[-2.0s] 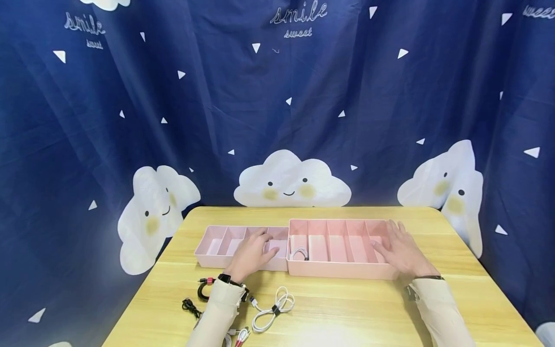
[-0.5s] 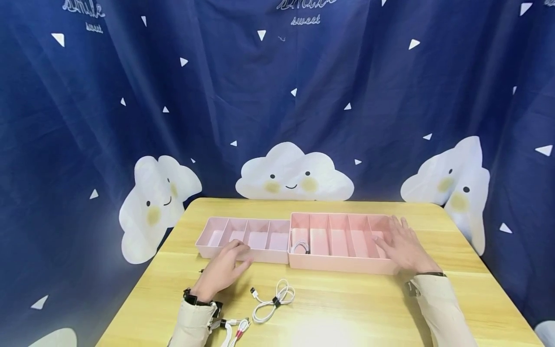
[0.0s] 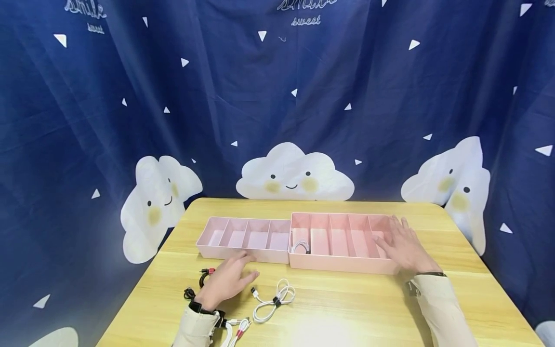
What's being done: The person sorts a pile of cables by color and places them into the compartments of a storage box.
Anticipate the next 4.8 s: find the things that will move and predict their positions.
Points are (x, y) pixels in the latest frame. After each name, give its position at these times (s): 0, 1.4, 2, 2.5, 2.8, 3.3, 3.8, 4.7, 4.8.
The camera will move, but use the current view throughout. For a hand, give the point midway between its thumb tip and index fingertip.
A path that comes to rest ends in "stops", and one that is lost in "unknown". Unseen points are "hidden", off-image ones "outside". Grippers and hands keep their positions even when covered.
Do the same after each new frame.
white coiled cable with black strap: (275, 302) (275, 302) (275, 302) (275, 302) (277, 304) (275, 299) (274, 296) (272, 292) (272, 291)
left hand: (255, 268) (271, 289) (273, 293) (273, 297) (272, 302) (268, 304) (266, 302) (265, 297) (265, 297)

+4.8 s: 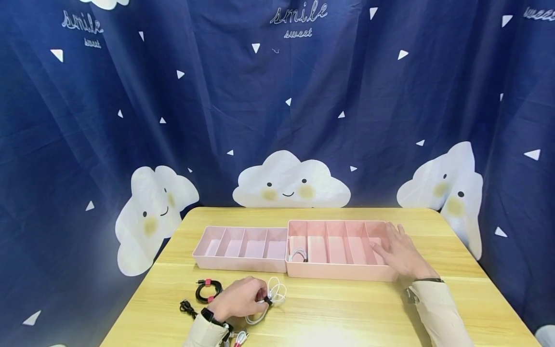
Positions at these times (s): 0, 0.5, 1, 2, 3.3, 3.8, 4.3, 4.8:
white coiled cable with black strap: (269, 300) (268, 297) (269, 294) (271, 290) (279, 279) (282, 276) (285, 271) (288, 267)
left hand: (262, 306) (262, 303) (263, 299) (266, 297) (274, 287) (277, 283) (281, 276) (284, 273)

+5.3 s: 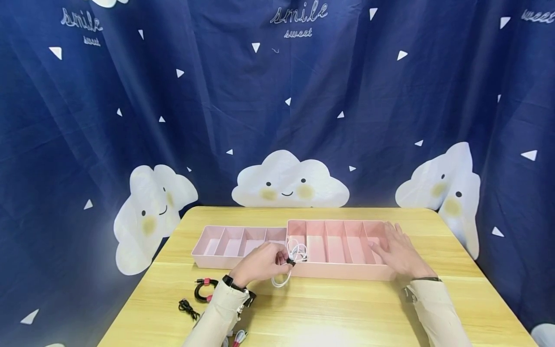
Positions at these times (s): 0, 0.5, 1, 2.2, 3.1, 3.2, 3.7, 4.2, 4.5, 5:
white coiled cable with black strap: (290, 262) (293, 260) (296, 256) (302, 250) (305, 244) (306, 243) (307, 241) stops
left hand: (287, 267) (289, 264) (293, 262) (298, 256) (303, 249) (304, 248) (305, 246) stops

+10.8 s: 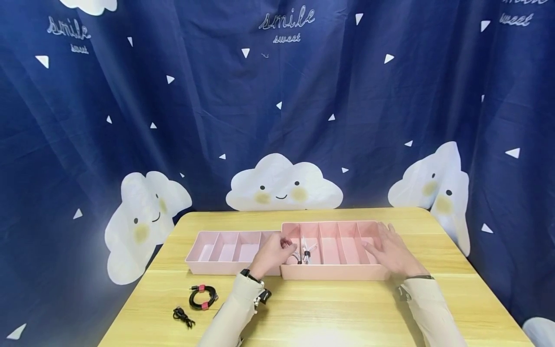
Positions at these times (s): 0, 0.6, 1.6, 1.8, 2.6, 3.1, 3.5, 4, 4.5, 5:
left hand: (293, 249) (270, 264) (229, 276) (213, 273) (188, 284) (194, 293) (199, 296) (204, 301) (199, 297) (201, 296)

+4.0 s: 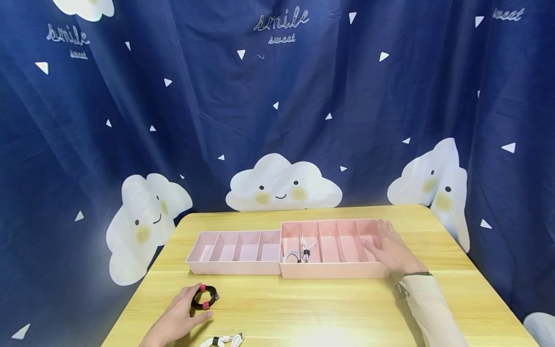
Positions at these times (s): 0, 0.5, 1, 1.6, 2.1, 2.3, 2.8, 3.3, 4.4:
black coiled cable with red straps: (205, 297) (205, 297) (205, 297) (207, 293) (209, 293) (208, 294) (208, 296) (210, 295) (216, 290)
left hand: (204, 301) (199, 297) (201, 296) (207, 294) (207, 295) (206, 296) (206, 298) (209, 296) (217, 291)

